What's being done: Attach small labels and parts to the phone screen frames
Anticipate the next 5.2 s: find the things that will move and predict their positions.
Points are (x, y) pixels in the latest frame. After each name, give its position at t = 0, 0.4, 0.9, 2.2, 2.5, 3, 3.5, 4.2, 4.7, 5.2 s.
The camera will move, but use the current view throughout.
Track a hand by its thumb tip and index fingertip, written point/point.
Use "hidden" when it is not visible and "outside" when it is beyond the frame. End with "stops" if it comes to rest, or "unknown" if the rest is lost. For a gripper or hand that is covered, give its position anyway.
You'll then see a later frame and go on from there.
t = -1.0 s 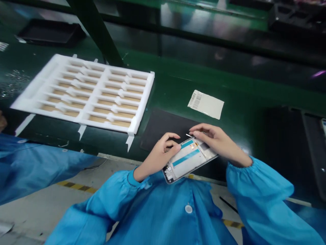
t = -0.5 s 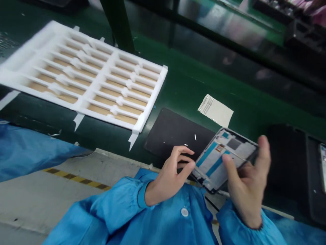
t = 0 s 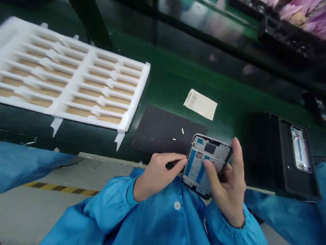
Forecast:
phone screen frame with blue strips: (205, 165) (213, 175) (212, 176) (213, 193) (188, 172) (173, 156) (172, 151) (174, 152) (179, 151) (178, 152)
small white side button: (182, 131) (182, 131) (182, 131) (182, 131) (182, 131) (183, 130) (181, 136) (178, 149) hidden hidden
left hand: (186, 161)/(190, 159) (191, 170)/(194, 166) (189, 170)/(194, 168) (183, 183)/(195, 171) (166, 165)/(172, 160) (163, 160)/(174, 155) (165, 153)/(174, 150) (172, 156)/(176, 154) (174, 152)/(177, 152) (171, 155)/(179, 152)
right hand: (205, 163)/(234, 140) (209, 176)/(240, 159) (209, 176)/(236, 156) (206, 193)/(248, 190) (207, 172)/(228, 150) (185, 132)/(185, 133) (199, 129)/(198, 132) (182, 153)/(181, 157) (189, 153)/(189, 152) (188, 158)/(183, 153)

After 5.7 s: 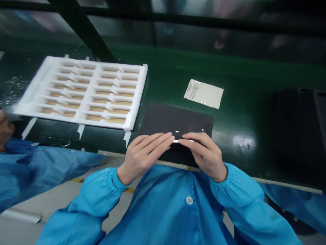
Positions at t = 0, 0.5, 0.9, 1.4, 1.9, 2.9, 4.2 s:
phone screen frame with blue strips: (174, 142) (169, 143) (168, 144) (170, 147) (169, 146) (164, 148) (167, 146)
left hand: (165, 147)/(174, 140) (164, 145)/(168, 142) (162, 146)/(167, 143) (162, 148)/(167, 146) (162, 148)/(167, 144) (163, 150)/(165, 147) (160, 148)/(168, 144)
right hand: (191, 145)/(178, 142) (180, 145)/(175, 139) (178, 150)/(171, 146) (178, 131)/(177, 132) (184, 136)/(187, 130) (174, 152)/(168, 146) (199, 145)/(196, 141)

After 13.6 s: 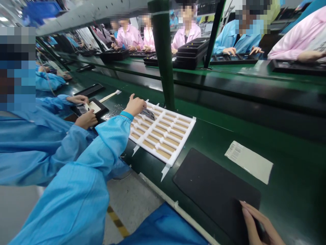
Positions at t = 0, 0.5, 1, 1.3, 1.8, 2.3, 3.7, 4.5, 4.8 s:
phone screen frame with blue strips: hidden hidden outside outside outside outside (230, 156) (226, 154) (232, 170)
left hand: (142, 108)/(145, 109) (144, 117)/(148, 107) outside outside outside outside (236, 150)/(237, 151) (232, 150)/(236, 149) (242, 168)/(243, 165)

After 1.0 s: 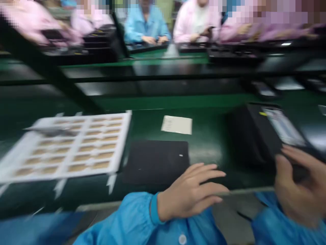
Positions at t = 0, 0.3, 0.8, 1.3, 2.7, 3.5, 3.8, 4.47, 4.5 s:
phone screen frame with blue strips: (283, 127) (283, 127) (283, 127) (287, 112) (165, 132) (165, 132) (166, 142) (171, 154) (171, 155)
left hand: (218, 197)/(224, 187) (239, 191)/(247, 188) (232, 178)/(235, 169) (266, 175)/(261, 158) (163, 125)/(166, 125) (164, 126)/(168, 124) (165, 137)/(168, 135) (166, 156)/(169, 153) (166, 155)/(169, 153)
right hand: (275, 155)/(278, 147) (284, 136)/(290, 130) (291, 160)/(285, 153) (281, 118)/(310, 102) (178, 119)/(177, 121) (182, 132)/(182, 134) (193, 129)/(195, 126) (173, 151)/(171, 147) (174, 151)/(171, 147)

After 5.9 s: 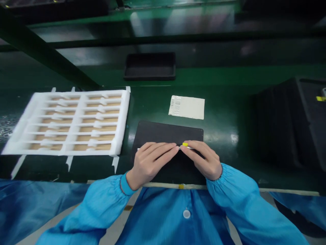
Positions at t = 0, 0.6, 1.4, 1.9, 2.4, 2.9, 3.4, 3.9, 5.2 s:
phone screen frame with blue strips: (176, 147) (176, 146) (173, 140) (173, 140) (173, 140) (173, 140) (173, 140) (173, 140) (171, 146)
cream label sheet: (187, 107) (187, 107) (181, 103) (175, 105) (175, 107) (175, 106) (174, 110) (171, 113) (162, 110)
left hand: (168, 154)/(180, 150) (172, 155)/(184, 152) (178, 128)/(182, 127) (176, 129)/(180, 128) (176, 128)/(180, 128) (174, 130)/(178, 128) (171, 132)/(174, 131) (171, 132)/(175, 130) (158, 149)/(164, 145)
right hand: (191, 153)/(181, 147) (189, 152)/(181, 148) (193, 103)/(193, 103) (186, 110)/(177, 103) (185, 117)/(178, 107) (179, 99)/(175, 90) (168, 106)/(166, 109) (166, 105)/(167, 107) (180, 140)/(175, 143)

